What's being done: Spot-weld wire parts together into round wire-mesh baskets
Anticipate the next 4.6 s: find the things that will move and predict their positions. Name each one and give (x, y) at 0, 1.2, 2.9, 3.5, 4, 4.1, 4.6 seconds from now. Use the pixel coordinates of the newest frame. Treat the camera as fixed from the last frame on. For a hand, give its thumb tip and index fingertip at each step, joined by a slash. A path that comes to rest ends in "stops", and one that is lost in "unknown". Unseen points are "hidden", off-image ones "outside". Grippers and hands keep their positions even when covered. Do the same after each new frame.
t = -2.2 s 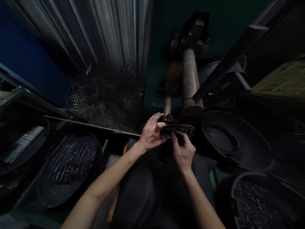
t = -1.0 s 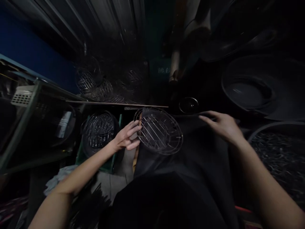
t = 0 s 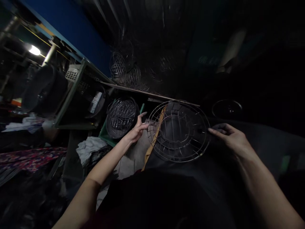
round wire basket with grid base: (178, 131) outside outside outside outside outside (209, 126)
left hand: (149, 124)/(146, 113) (207, 60)/(222, 71) (225, 47)/(231, 52) (223, 50)/(223, 49) (217, 69)/(217, 67) (220, 76)/(217, 72) (168, 87)/(160, 84)

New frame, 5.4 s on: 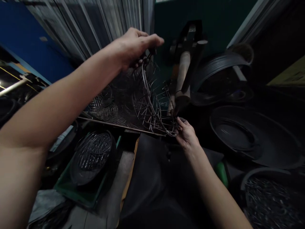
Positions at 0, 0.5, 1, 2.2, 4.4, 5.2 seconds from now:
round wire basket with grid base: (155, 99) (158, 100) (161, 103) (157, 110) (165, 103) (165, 111)
left hand: (153, 34)/(149, 48) (187, 41)/(167, 52) (196, 46)/(172, 54) (158, 73)/(150, 73) (171, 51)/(161, 57) (154, 70)/(141, 80)
right hand: (176, 117)/(178, 120) (175, 116)/(175, 118) (174, 118)/(178, 117) (188, 122)/(173, 122) (188, 112)/(174, 113) (191, 107)/(181, 114)

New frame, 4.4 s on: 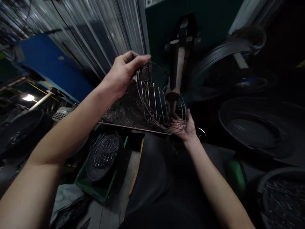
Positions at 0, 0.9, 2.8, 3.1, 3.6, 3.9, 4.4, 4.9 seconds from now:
round wire basket with grid base: (159, 102) (158, 109) (154, 113) (157, 118) (160, 111) (161, 106) (159, 102) (154, 115)
left hand: (151, 54)/(142, 61) (135, 74)/(129, 83) (123, 101)/(119, 106) (124, 112)/(119, 116) (141, 91)/(132, 95) (161, 72)/(146, 77) (146, 68)/(135, 73) (122, 116)/(120, 118)
right hand: (188, 108)/(173, 111) (189, 103)/(180, 111) (179, 116)/(180, 119) (179, 114)/(181, 117) (177, 117)/(179, 120) (175, 118)/(175, 122) (176, 114)/(177, 118) (179, 111)/(181, 115)

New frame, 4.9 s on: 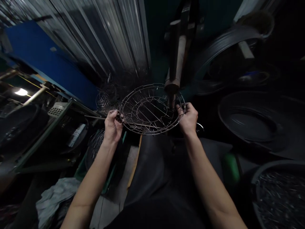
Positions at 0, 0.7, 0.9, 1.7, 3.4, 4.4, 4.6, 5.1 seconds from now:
round wire basket with grid base: (152, 109) (142, 109) (140, 109) (146, 113) hidden (159, 140) hidden (135, 181)
left hand: (118, 110)/(115, 112) (114, 105)/(113, 108) (114, 103)/(113, 107) (116, 114)/(115, 116) unknown

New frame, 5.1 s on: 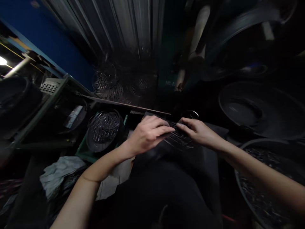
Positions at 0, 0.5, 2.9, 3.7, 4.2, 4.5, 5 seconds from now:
round wire basket with grid base: (174, 134) (176, 138) (141, 81) (143, 83) stops
large thin wire ring: hidden hidden hidden (242, 42) (207, 90) (193, 109) (176, 133)
left hand: (169, 133)/(173, 129) (170, 136)/(174, 136) (145, 85)/(144, 82) (163, 122)/(161, 115) (165, 122)/(162, 114) (156, 110)/(158, 103) (153, 119)/(155, 116)

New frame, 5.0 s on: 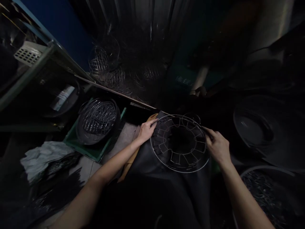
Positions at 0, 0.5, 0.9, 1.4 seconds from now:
right hand: (204, 133)/(200, 127) (206, 139)/(205, 136) (212, 139)/(209, 134) (211, 147)/(208, 141)

